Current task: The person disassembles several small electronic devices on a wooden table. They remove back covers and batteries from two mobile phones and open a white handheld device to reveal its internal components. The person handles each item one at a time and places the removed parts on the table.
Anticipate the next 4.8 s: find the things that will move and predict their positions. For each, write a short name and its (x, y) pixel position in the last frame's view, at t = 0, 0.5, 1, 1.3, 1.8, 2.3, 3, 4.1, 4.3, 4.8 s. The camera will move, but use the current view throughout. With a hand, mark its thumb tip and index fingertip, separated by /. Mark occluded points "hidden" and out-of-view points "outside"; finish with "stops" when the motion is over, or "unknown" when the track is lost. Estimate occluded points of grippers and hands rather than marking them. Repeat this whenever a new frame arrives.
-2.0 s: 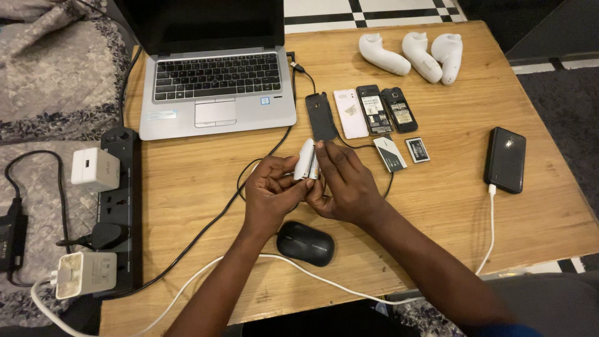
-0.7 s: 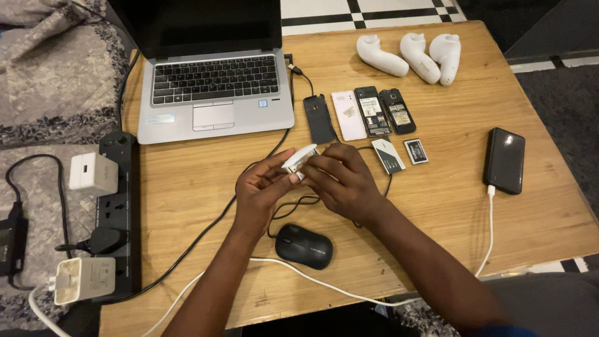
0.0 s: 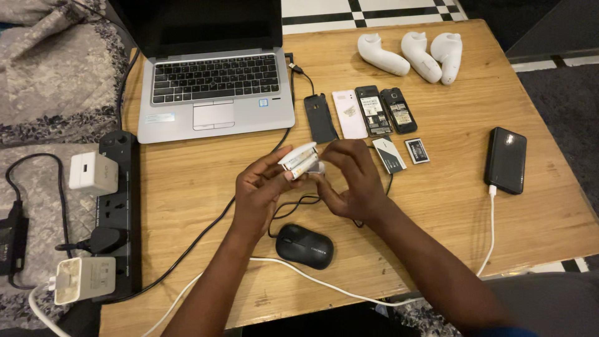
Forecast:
white AA battery: (304, 166) (310, 163) (313, 163) (315, 161) (312, 160) (307, 159) (309, 161) (303, 160) (302, 159) (306, 162)
left hand: (290, 175)/(291, 148) (299, 178)/(293, 156) (304, 181)/(297, 162) (307, 181)/(298, 162) (301, 178)/(294, 160) (294, 175)/(285, 163) (297, 178)/(289, 164) (288, 169)/(285, 155) (286, 167)/(283, 156) (289, 167)/(287, 151)
right hand: (317, 174)/(323, 155) (311, 181)/(314, 146) (314, 180)/(314, 153) (314, 178)/(323, 173) (307, 180)/(320, 170) (307, 179)/(319, 142) (313, 171)/(318, 150) (316, 169)/(313, 145) (313, 170)/(310, 149) (316, 164)/(318, 150)

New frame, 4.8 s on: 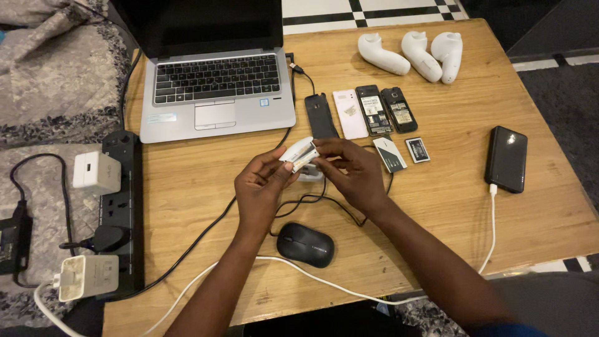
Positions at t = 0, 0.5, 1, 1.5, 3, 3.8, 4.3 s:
white plastic battery holder: (299, 154) (313, 160) (322, 164) (321, 161) (314, 161) (320, 166) (319, 166)
white AA battery: (305, 160) (319, 168) (329, 173) (331, 171) (348, 189) stops
left hand: (288, 165)/(286, 149) (301, 174)/(298, 152) (314, 186)/(308, 155) (313, 182)/(307, 153) (305, 176)/(298, 149) (314, 189)/(301, 164) (314, 184)/(307, 169)
right hand: (316, 162)/(317, 147) (332, 171)/(329, 155) (341, 177)/(338, 162) (342, 175)/(341, 157) (360, 192)/(354, 180) (321, 181)/(330, 147) (320, 181)/(328, 147)

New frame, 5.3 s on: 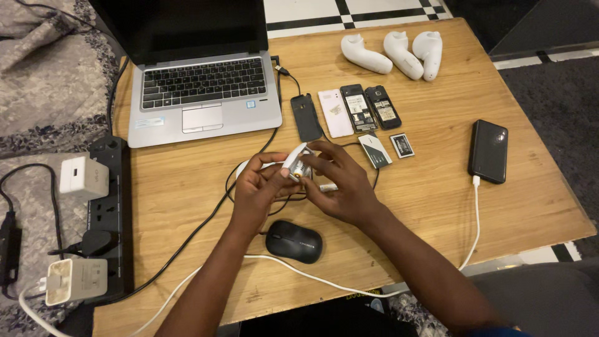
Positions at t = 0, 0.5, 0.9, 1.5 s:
white AA battery: (299, 168) (305, 169) (327, 163) (328, 169)
left hand: (286, 172)/(285, 157) (290, 172)/(292, 156) (281, 165)/(281, 152) (274, 162)/(275, 148)
right hand: (303, 180)/(303, 158) (311, 174)/(313, 161) (328, 157)/(325, 155) (331, 170)/(327, 166)

